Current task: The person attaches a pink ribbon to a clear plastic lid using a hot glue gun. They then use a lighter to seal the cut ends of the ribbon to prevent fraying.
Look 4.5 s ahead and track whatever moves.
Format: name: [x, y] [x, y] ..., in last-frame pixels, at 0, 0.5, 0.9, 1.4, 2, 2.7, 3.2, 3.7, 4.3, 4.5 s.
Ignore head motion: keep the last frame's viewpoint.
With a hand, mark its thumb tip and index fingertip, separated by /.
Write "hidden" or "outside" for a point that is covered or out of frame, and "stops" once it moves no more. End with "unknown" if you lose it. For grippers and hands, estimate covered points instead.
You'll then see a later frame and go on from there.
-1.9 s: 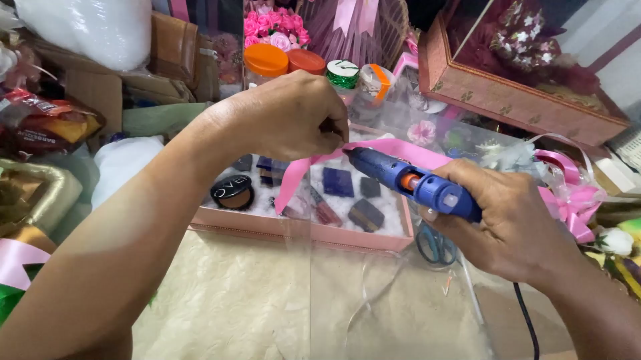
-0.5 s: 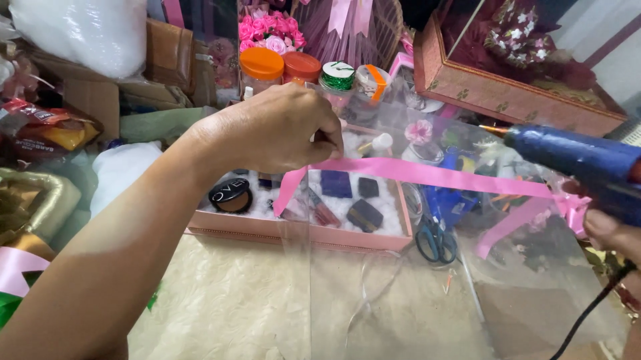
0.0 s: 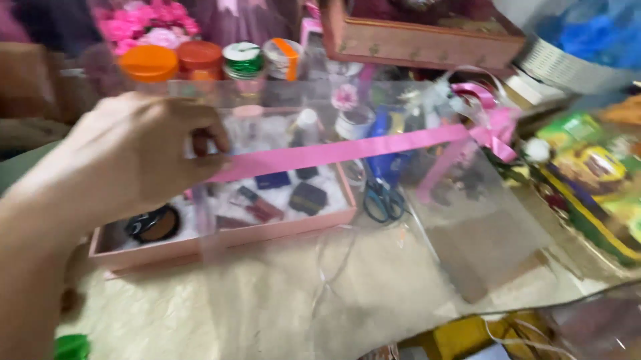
blue hot glue gun: [525, 196] [554, 234] [515, 232] [513, 263] stops
pink satin ribbon strip: [335, 152] [325, 152] [332, 152] [324, 173] [312, 172] [275, 132] [265, 147] [256, 154] stops
clear plastic lid: [351, 210] [330, 204] [339, 201] [343, 223] [334, 220] [235, 211] [227, 222] [216, 229] [221, 225] [218, 223]
left hand: [208, 158]/[215, 152] [201, 169]/[200, 141] [210, 163]/[209, 139] [169, 204]/[136, 139] [210, 244]/[122, 148] [70, 93]/[86, 29] [65, 122]/[78, 49] [60, 138]/[34, 71] [104, 189]/[41, 78] [133, 215]/[81, 119]

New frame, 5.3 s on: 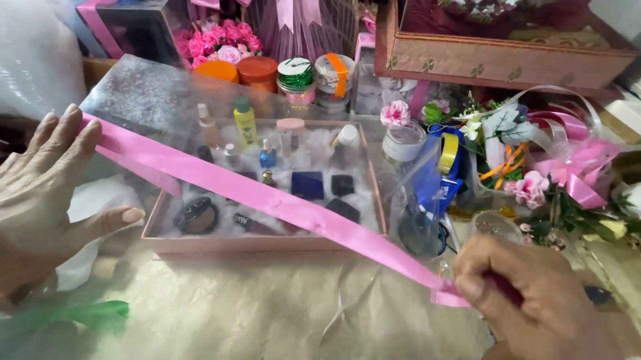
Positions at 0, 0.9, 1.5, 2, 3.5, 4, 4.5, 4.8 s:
pink satin ribbon strip: [275, 202] [316, 163] [300, 194] [296, 193] [282, 177] [282, 173] [287, 163] [296, 165]
clear plastic lid: [235, 220] [271, 225] [249, 234] [244, 232] [245, 217] [255, 206] [244, 212] [243, 218]
left hand: [136, 213]/[94, 120] [147, 209]/[95, 117] [153, 211]/[97, 125] [147, 204]/[97, 127] unknown
right hand: [464, 280]/[470, 299] [494, 189]/[487, 206] [477, 237]/[476, 260] [458, 234]/[466, 254] [457, 211]/[464, 233] [453, 207]/[463, 223] [445, 204]/[451, 218] [443, 202]/[454, 219]

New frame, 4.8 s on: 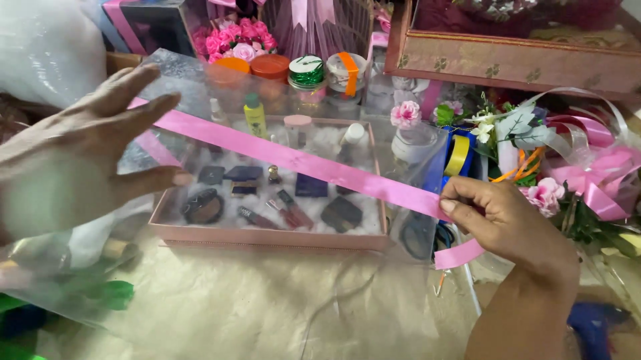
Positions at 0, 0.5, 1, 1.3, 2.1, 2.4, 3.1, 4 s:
pink satin ribbon strip: [295, 160] [318, 169] [299, 160] [296, 161] [289, 156] [294, 154] [297, 160] [302, 159]
clear plastic lid: [240, 210] [246, 218] [245, 225] [247, 225] [253, 228] [259, 223] [258, 220] [240, 225]
left hand: [185, 178]/[174, 90] [279, 166]/[323, 141] [132, 131]/[172, 133] [123, 138]/[178, 137] [113, 96]/[134, 64] [140, 114]/[149, 110] [166, 129]/[160, 118] [221, 143]/[230, 134]

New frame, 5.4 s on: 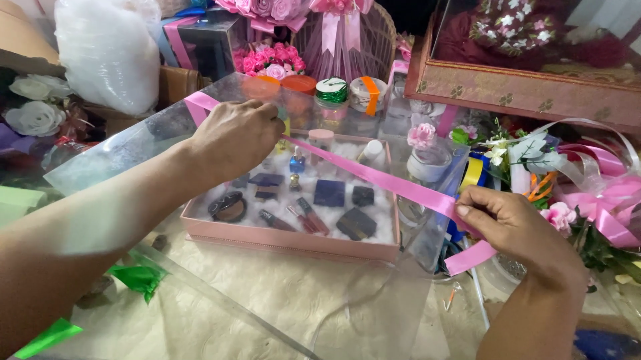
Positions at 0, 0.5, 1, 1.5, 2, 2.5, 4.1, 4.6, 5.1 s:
blue hot glue gun: [599, 345] [599, 345] [599, 345] [599, 345] [599, 345] [599, 345] outside outside outside
pink satin ribbon strip: [330, 157] [329, 160] [334, 162] [334, 163] [335, 163] [331, 159] [358, 154] [330, 139] [333, 129]
left hand: [262, 136]/[273, 135] [301, 163]/[305, 141] [299, 177]/[325, 161] [301, 167]/[327, 158] [304, 167]/[330, 160] [283, 148]/[293, 148] [297, 134]/[287, 138] [288, 118]/[287, 134] [286, 110]/[269, 124]
right hand: [458, 210]/[460, 228] [460, 209]/[464, 229] [461, 207]/[466, 227] [459, 205]/[461, 225] [459, 205]/[463, 225] [462, 204]/[467, 226] outside unknown

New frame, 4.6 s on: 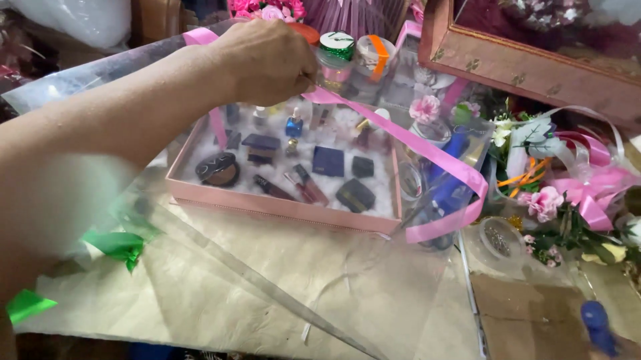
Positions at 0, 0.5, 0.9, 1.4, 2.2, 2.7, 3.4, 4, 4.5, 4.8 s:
blue hot glue gun: [606, 286] [634, 244] [453, 180] [375, 152] [363, 169] [326, 144] [313, 134] [313, 134] [315, 135] [319, 138]
pink satin ribbon strip: [351, 105] [359, 94] [349, 88] [324, 87] [326, 95] [322, 91] stops
left hand: [306, 75]/[301, 94] [307, 64]/[287, 79] [309, 56]/[296, 75] [288, 53]/[289, 62] [299, 76]/[318, 84] [311, 72]/[320, 77] [308, 69]/[285, 57] [308, 68]/[288, 55] [311, 70]/[288, 65] [310, 67]/[288, 57]

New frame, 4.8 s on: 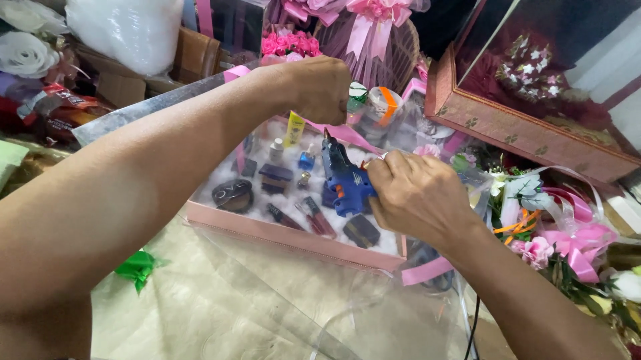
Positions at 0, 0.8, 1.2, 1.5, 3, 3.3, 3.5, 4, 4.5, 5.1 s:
blue hot glue gun: [345, 180] [354, 187] [566, 277] [599, 353] [536, 350] hidden hidden hidden hidden hidden
pink satin ribbon strip: [347, 134] [345, 133] [380, 161] [365, 158] [366, 135] [352, 129] [343, 127] [332, 130] [329, 140] [328, 148]
clear plastic lid: [292, 208] [295, 210] [302, 208] [322, 205] [283, 205] [287, 204] [288, 206] [294, 204] [296, 208] [298, 212]
left hand: [334, 114]/[318, 105] [334, 114]/[319, 112] [341, 118]/[323, 115] [341, 120]/[345, 120] [332, 108]/[342, 120] [305, 65]/[324, 79] [238, 54]/[240, 59] [232, 72]/[220, 79] [256, 84]/[222, 81] [245, 88]/[229, 81]
right hand: [383, 184]/[387, 176] [392, 187]/[391, 176] [561, 293]/[601, 279] outside [380, 144]/[386, 153] [385, 146]/[392, 156] [382, 149]/[387, 158] [378, 158]/[383, 169] [377, 165]/[383, 178] [381, 171]/[390, 180]

